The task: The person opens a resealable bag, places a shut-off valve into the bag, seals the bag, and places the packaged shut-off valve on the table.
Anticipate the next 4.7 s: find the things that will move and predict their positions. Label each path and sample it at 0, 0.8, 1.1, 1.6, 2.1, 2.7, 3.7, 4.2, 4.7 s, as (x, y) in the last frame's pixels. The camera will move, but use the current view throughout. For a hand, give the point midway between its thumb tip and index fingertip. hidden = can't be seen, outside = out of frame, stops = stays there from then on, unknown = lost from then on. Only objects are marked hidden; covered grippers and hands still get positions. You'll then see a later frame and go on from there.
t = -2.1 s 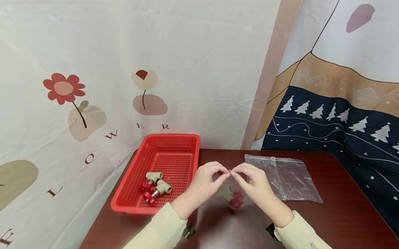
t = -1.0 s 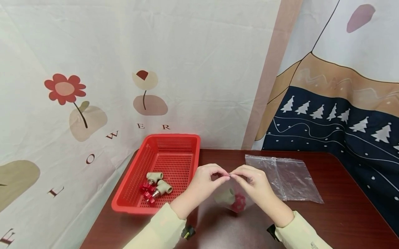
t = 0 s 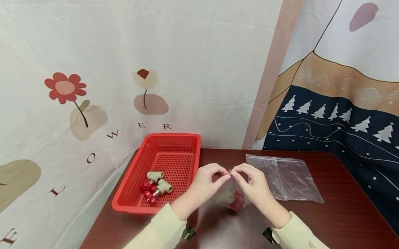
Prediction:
clear zip bag containing a red-handled valve: (229, 194) (231, 194) (234, 192) (234, 189) (233, 185) (254, 173) (262, 174) (237, 179) (221, 174)
left hand: (224, 177) (219, 182) (217, 185) (214, 188) (210, 186) (191, 184) (116, 180) (114, 189) (113, 189)
right hand: (226, 174) (228, 171) (231, 169) (235, 166) (239, 161) (259, 151) (266, 154) (238, 158) (223, 154)

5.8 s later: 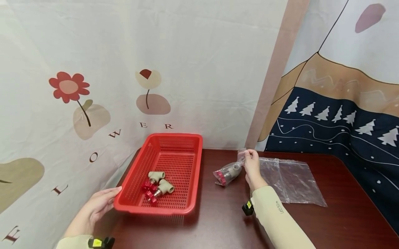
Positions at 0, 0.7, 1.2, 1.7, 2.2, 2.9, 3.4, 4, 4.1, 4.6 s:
right hand: (240, 152) (233, 165) (227, 171) (227, 171) (220, 173) (212, 181) (214, 180) (217, 181) (218, 181) (233, 183)

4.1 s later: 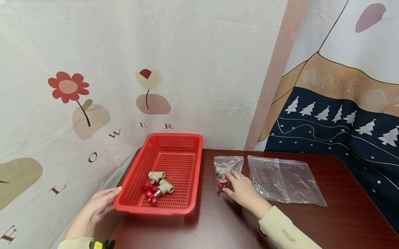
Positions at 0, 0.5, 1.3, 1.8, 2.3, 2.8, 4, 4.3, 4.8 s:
right hand: (219, 181) (233, 183) (259, 185) (265, 188) (279, 185) (279, 180) (272, 175) stops

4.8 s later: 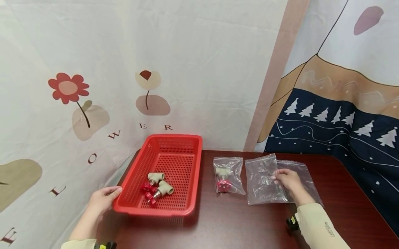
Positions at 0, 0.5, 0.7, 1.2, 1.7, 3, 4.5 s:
empty clear zip bag: (264, 180) (262, 176) (261, 174) (257, 181) (246, 193) (234, 195) (235, 199)
left hand: (114, 189) (114, 189) (114, 189) (120, 180) (195, 193) (214, 205) (220, 211)
right hand: (271, 174) (270, 168) (269, 167) (261, 168) (245, 175) (229, 182) (221, 195)

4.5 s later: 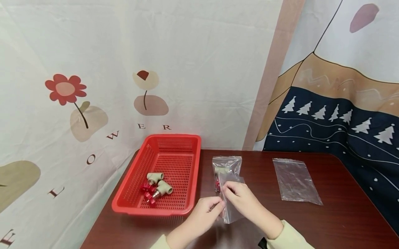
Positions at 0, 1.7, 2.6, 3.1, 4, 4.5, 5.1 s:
empty clear zip bag: (234, 197) (219, 190) (228, 187) (225, 188) (225, 189) (226, 187) (228, 190)
left hand: (219, 209) (199, 189) (208, 179) (208, 184) stops
right hand: (220, 194) (231, 187) (214, 186) (225, 180) (224, 180) (226, 178) (222, 178)

